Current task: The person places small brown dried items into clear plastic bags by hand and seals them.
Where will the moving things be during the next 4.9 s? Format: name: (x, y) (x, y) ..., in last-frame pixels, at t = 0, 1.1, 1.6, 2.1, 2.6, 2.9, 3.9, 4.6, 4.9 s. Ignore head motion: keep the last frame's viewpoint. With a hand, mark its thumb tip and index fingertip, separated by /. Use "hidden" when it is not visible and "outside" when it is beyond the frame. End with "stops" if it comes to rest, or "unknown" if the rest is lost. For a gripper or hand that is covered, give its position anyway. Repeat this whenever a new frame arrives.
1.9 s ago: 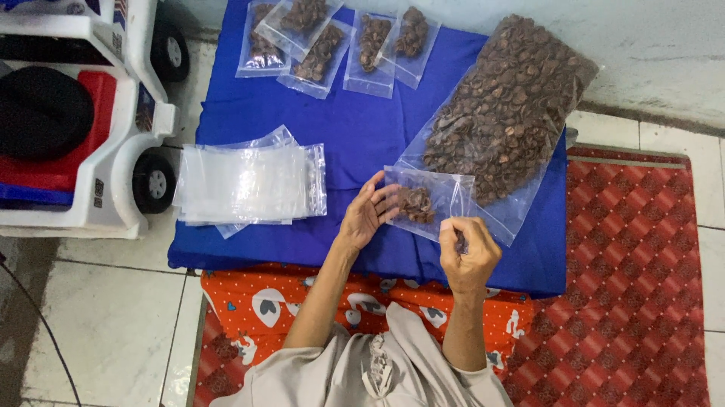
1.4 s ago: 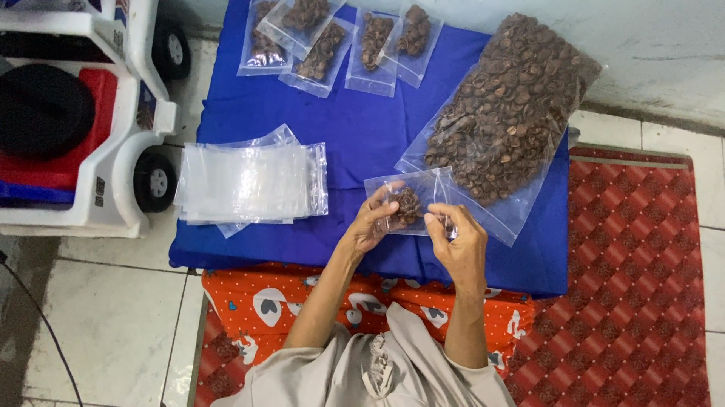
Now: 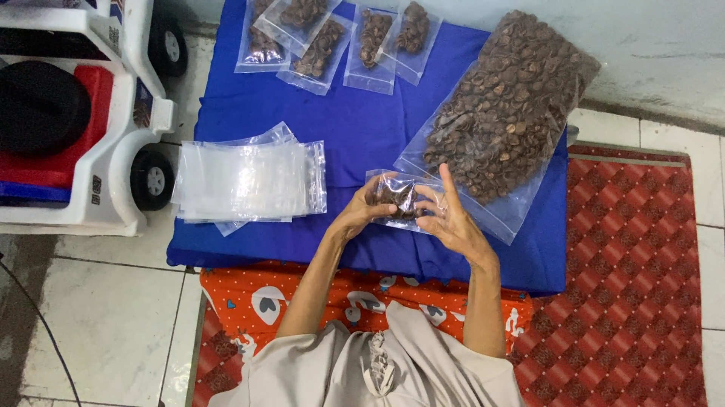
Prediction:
left hand: (398, 209)/(394, 173) (397, 202)/(393, 189) (394, 199)/(392, 186) (393, 200)/(393, 183) (396, 204)/(396, 186) (391, 198)/(390, 189) (396, 201)/(397, 189) (397, 199)/(396, 182) (383, 199)/(392, 191)
right hand: (418, 221)/(447, 167) (431, 214)/(436, 175) (423, 207)/(428, 166) (419, 212)/(425, 165) (425, 206)/(422, 172) (439, 205)/(450, 170) (422, 220)/(446, 168) (429, 222)/(440, 168) (428, 213)/(453, 164)

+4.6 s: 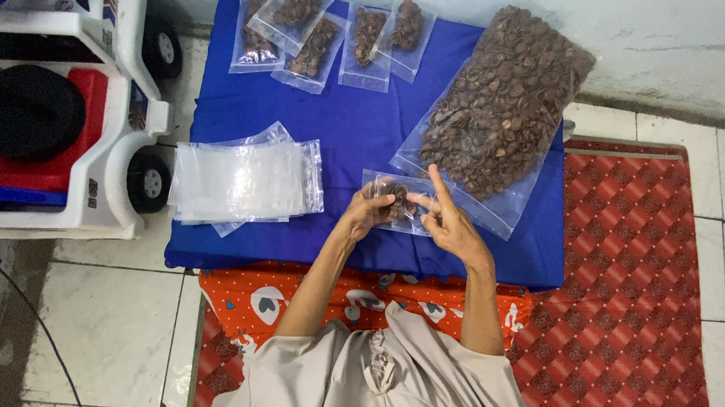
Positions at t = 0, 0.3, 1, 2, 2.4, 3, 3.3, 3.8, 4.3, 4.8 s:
small clear zip bag with brown pieces: (401, 201) (397, 189) (388, 195) (389, 188) (389, 179) (388, 179) (386, 177) (398, 168) (391, 172) (388, 174)
left hand: (394, 197)/(393, 181) (380, 197)/(389, 189) (397, 203)/(398, 196) (410, 219)/(411, 190) (402, 206)/(401, 180) (404, 205)/(402, 181) (405, 204)/(405, 178) (400, 219)/(402, 164) (397, 208)/(417, 161) (403, 194)/(400, 165)
right hand: (426, 220)/(437, 165) (425, 211)/(449, 162) (414, 227)/(430, 168) (420, 220)/(434, 173) (432, 216)/(449, 186) (430, 208)/(451, 185) (408, 211)/(429, 176) (426, 201)/(451, 165) (411, 215)/(429, 173) (428, 223)/(441, 198)

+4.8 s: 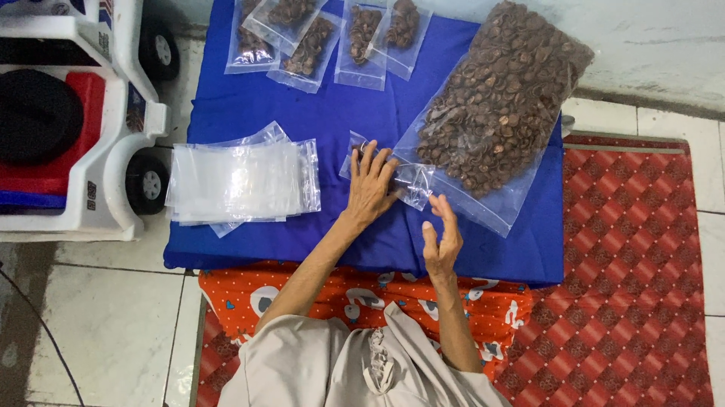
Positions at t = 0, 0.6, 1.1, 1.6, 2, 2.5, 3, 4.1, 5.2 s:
small clear zip bag with brown pieces: (386, 172) (383, 171) (382, 169) (378, 168) (377, 167) (376, 166) stops
left hand: (402, 192)/(398, 163) (401, 184)/(391, 159) (400, 185)/(390, 160) (400, 204)/(412, 164) (400, 196)/(407, 164) stops
right hand: (426, 221)/(439, 195) (433, 189)/(448, 161) (417, 185)/(423, 174) (417, 191)/(412, 184) (418, 189)/(417, 178) (448, 190)/(453, 170) (422, 175)/(424, 150) (433, 190)/(439, 179) (431, 182)/(433, 176)

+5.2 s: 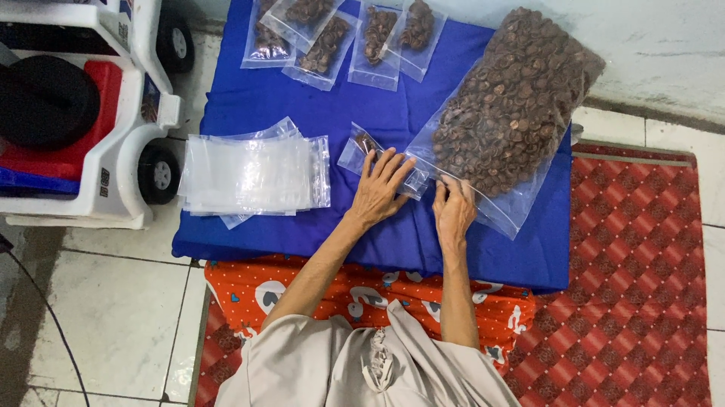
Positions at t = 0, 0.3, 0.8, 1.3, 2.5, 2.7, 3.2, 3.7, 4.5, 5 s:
small brown dried piece: hidden hidden hidden (454, 188) (452, 189) (454, 189) (432, 193) hidden hidden hidden
right hand: (440, 183)/(443, 177) (444, 191)/(447, 187) (428, 194)/(425, 182) (456, 199)/(462, 191) (446, 192)/(456, 186) (453, 191)/(457, 186) (434, 197)/(436, 190) (440, 201)/(437, 186) (445, 194)/(447, 180) (457, 192)/(456, 179)

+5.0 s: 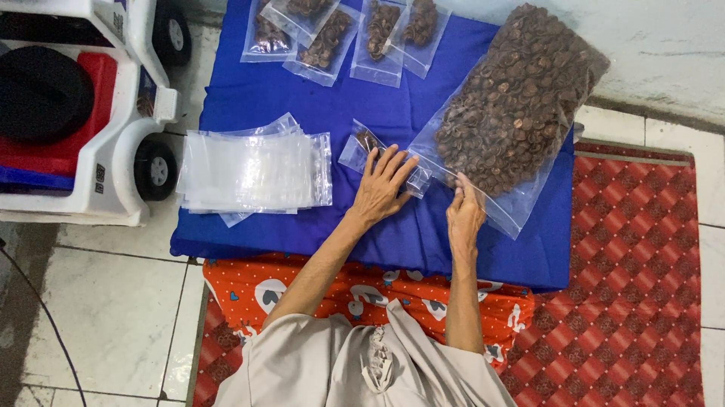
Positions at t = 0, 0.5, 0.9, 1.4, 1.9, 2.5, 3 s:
small brown dried piece: hidden hidden (453, 195) (451, 195) (457, 199) (428, 192) (427, 189)
right hand: (458, 189)/(457, 176) (459, 184)/(454, 175) (457, 193)/(457, 184) (450, 198)/(455, 187) (456, 197)/(455, 189) (430, 194)/(432, 177) (429, 188)/(434, 187)

